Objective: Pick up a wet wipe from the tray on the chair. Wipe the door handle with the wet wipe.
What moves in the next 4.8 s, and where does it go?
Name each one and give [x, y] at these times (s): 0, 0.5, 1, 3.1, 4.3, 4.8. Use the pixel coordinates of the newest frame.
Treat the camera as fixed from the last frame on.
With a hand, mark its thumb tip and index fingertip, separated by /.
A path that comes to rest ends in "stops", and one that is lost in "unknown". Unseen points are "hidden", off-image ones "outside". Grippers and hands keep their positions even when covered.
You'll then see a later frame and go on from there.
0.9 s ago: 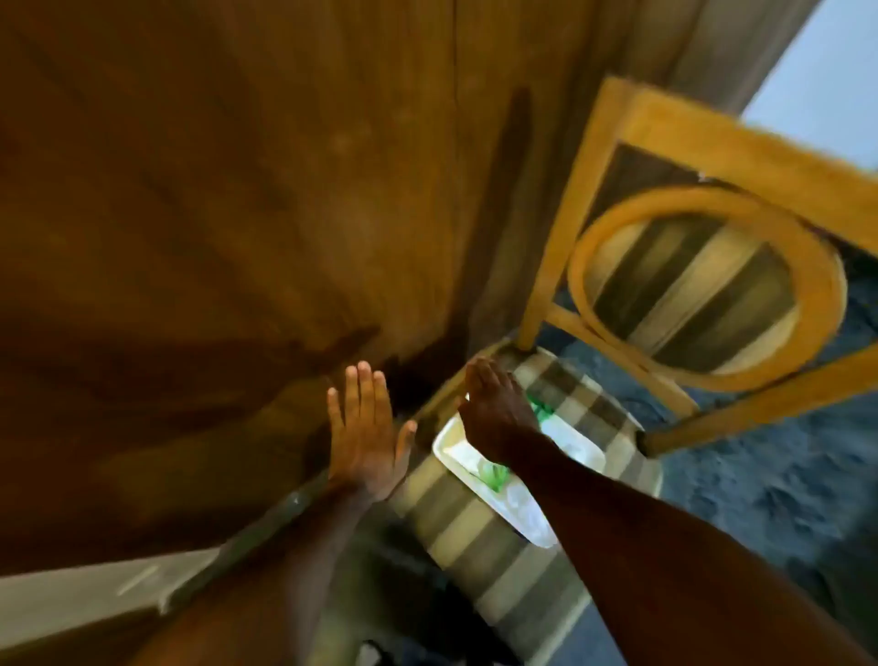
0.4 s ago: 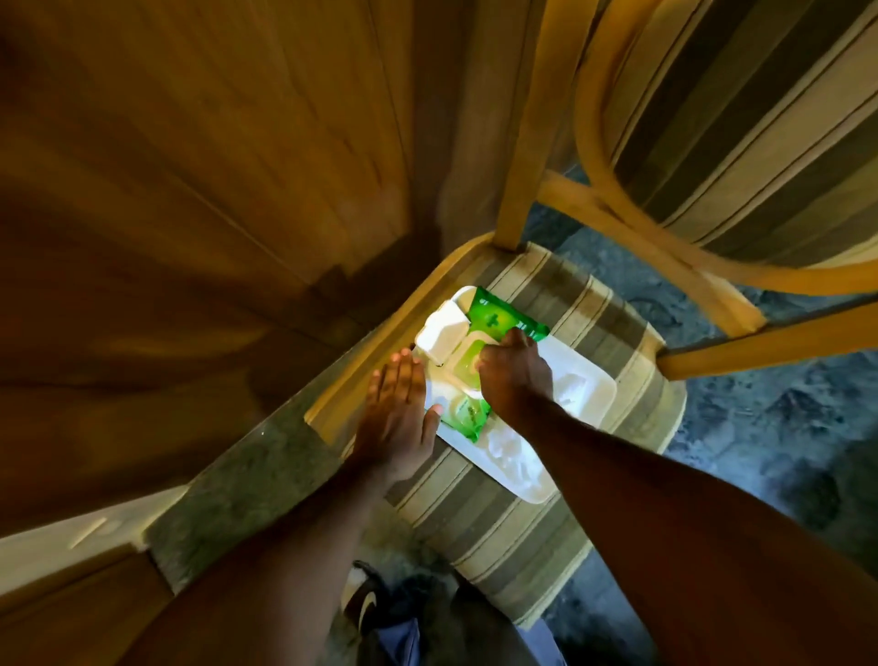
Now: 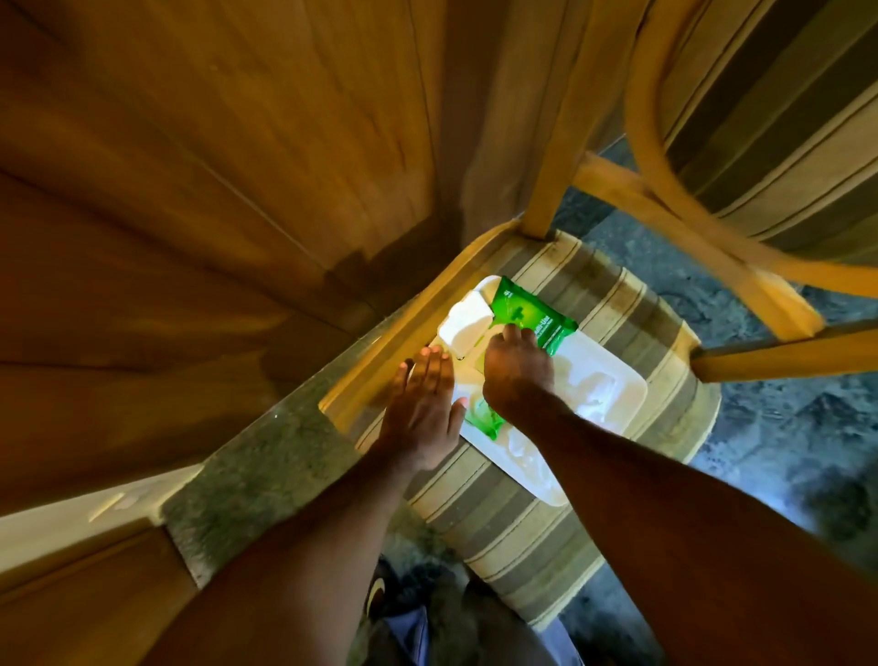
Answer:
left hand: [464, 400]/[443, 356] [300, 211]/[356, 242] unknown
right hand: [499, 363]/[505, 346] outside unknown

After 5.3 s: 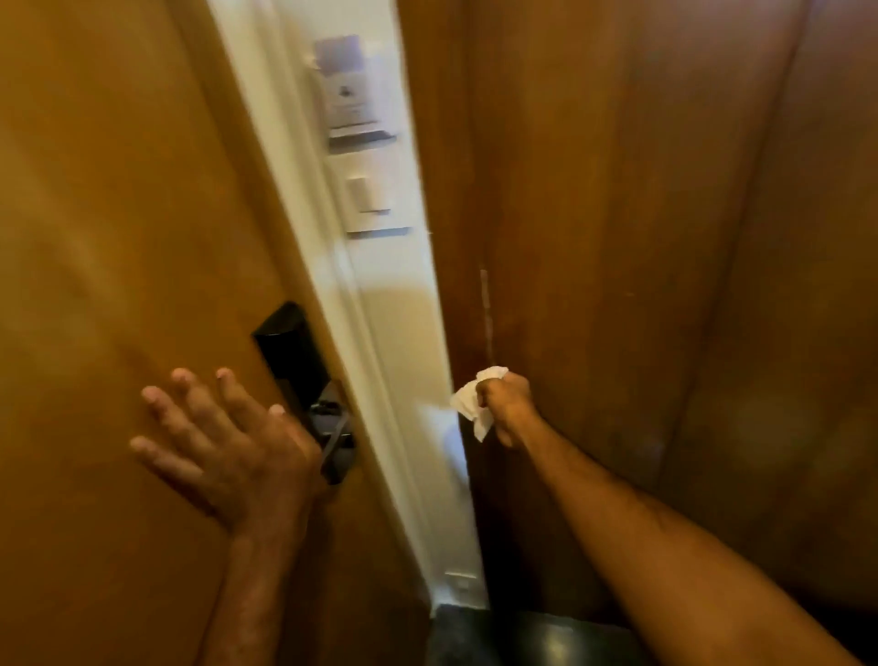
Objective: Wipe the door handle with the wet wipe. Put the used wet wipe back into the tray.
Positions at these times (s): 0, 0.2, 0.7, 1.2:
white wet wipe: [476, 398] [610, 395] outside outside
left hand: [265, 411]/[211, 373] [493, 387]/[462, 338] [875, 559]/[849, 504] outside
right hand: [480, 401]/[471, 393] [619, 406]/[608, 397] outside outside

